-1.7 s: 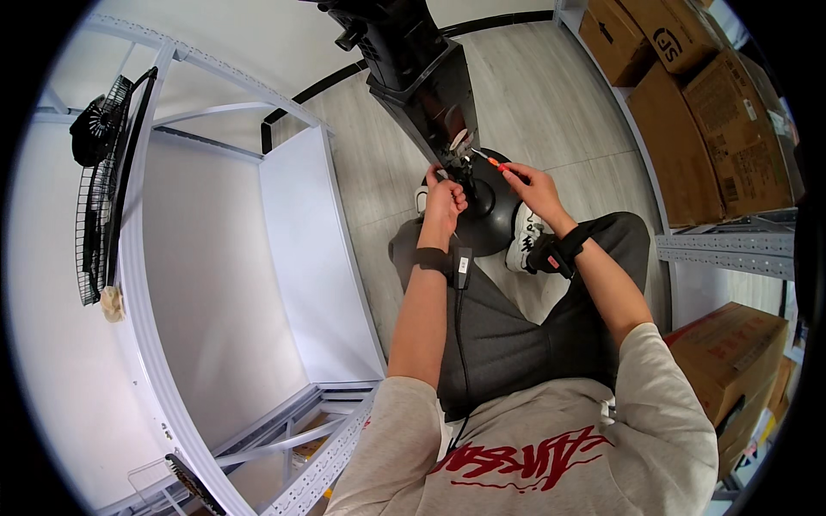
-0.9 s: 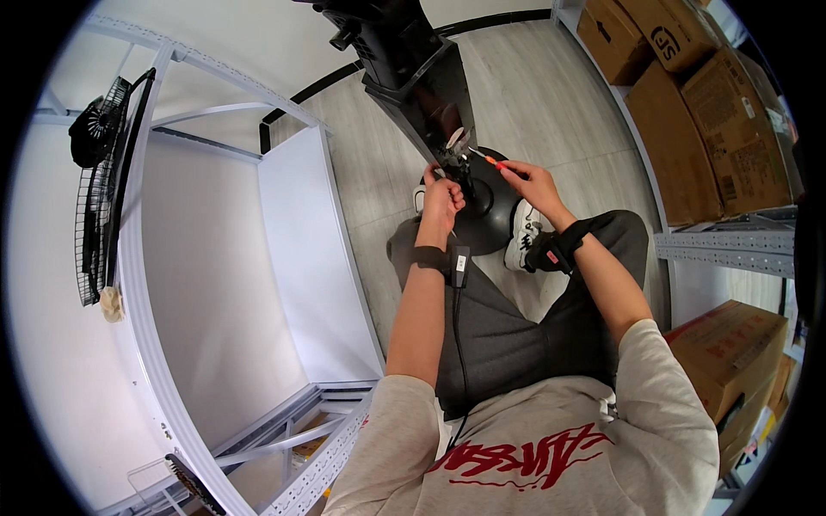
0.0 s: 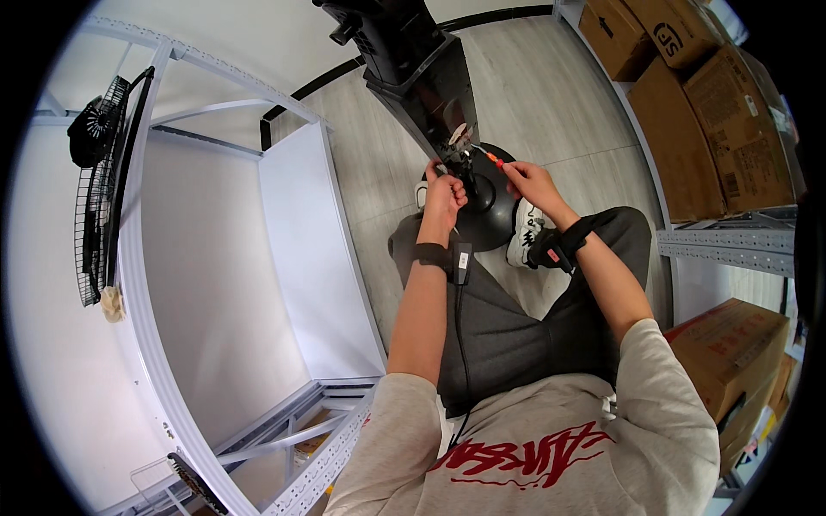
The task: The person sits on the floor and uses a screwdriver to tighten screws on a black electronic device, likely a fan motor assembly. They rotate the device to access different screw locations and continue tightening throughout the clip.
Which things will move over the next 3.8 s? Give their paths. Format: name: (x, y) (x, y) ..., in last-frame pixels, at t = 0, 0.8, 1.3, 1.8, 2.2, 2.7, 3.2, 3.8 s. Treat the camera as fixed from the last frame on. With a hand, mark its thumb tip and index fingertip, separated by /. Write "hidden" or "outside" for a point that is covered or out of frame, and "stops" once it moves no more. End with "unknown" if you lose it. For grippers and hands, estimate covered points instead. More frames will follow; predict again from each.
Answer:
left hand: (455, 180)/(436, 158) (453, 179)/(436, 159) (455, 179)/(436, 159) (472, 178)/(440, 153) (469, 169)/(448, 157) stops

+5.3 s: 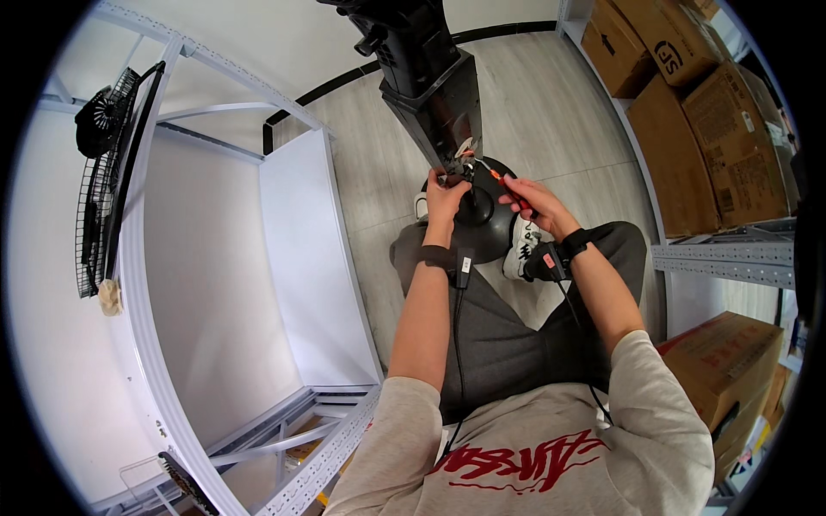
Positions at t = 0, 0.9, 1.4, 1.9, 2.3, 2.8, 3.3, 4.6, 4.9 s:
red and black screwdriver: (501, 181) (503, 181) (503, 182) (510, 190) (502, 178) (516, 180) (504, 127) (493, 136) (494, 136)
black pedestal fan body: (438, 110) (437, 109) (435, 107) (431, 108) (429, 107) (433, 109) (455, 113) (465, 93) (468, 90)
left hand: (470, 183)/(450, 166) (469, 184)/(450, 167) (470, 184)/(451, 172) (468, 185)/(449, 173) (466, 185)/(448, 171) (459, 188)/(449, 176) (429, 165)/(451, 172) (429, 162)/(448, 161) (435, 160)/(447, 157)
right hand: (510, 175)/(505, 193) (517, 175)/(510, 191) (511, 177)/(508, 195) (517, 193)/(515, 203) (508, 182)/(507, 190) (520, 184)/(518, 188) (497, 129)/(499, 140) (478, 117)/(486, 129) (479, 117)/(486, 128)

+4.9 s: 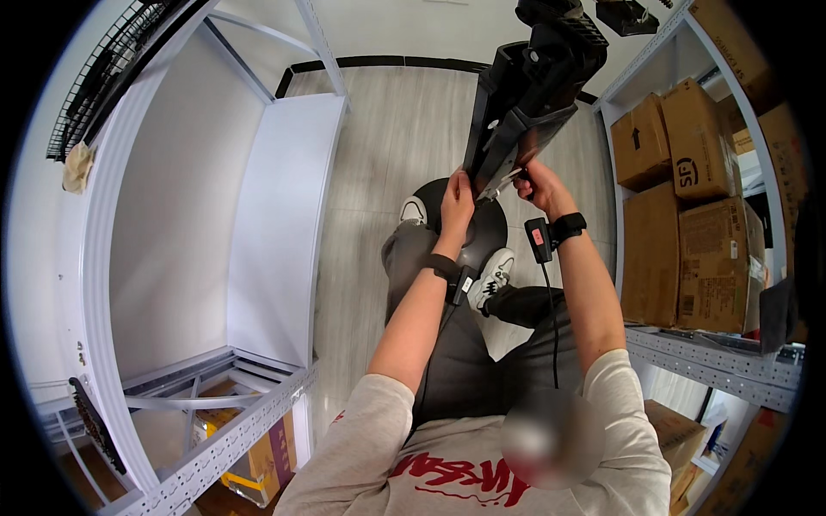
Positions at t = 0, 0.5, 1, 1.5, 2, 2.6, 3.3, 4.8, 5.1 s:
red and black screwdriver: (521, 175) (522, 174) (518, 176) (518, 185) (528, 188) (522, 223) (519, 216) stops
left hand: (459, 173)/(467, 175) (462, 174)/(469, 176) (467, 174)/(469, 175) (470, 173)/(474, 175) (478, 196)/(474, 175) (491, 207)/(468, 176) stops
right hand: (515, 153)/(518, 166) (514, 156)/(517, 166) (519, 148)/(513, 171) (522, 153)/(517, 172) (531, 176)/(521, 184) (520, 232)/(517, 226) (517, 223)/(516, 214) (525, 218)/(516, 228) (524, 221)/(519, 229)

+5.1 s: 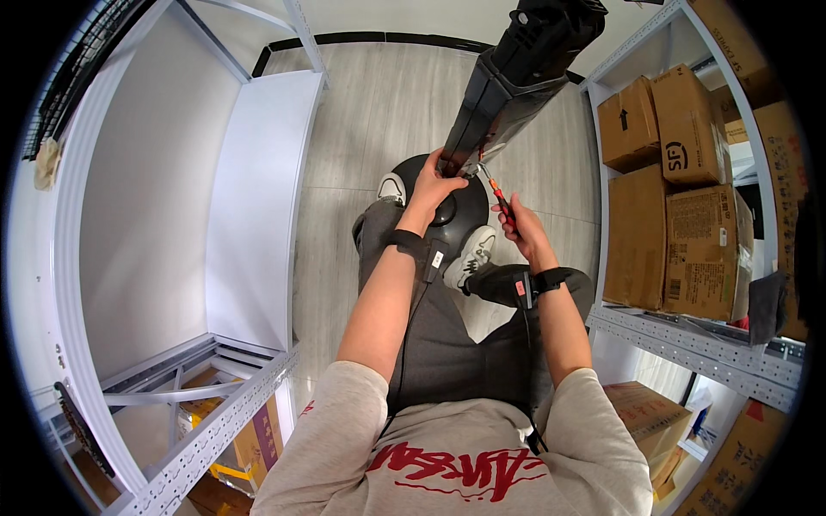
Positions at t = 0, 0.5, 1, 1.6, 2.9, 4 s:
red and black screwdriver: (498, 192) (498, 194) (504, 209) (500, 192) (498, 195) (469, 219)
left hand: (467, 180)/(453, 156) (437, 163)/(448, 150) (436, 155)/(447, 154) (439, 154)/(448, 161) (438, 155)/(446, 161) (444, 176)/(448, 155)
right hand: (504, 197)/(500, 206) (501, 201)/(499, 203) (507, 215)/(505, 216) (504, 198)/(503, 198) (496, 199)/(500, 200) (469, 231)/(479, 228)

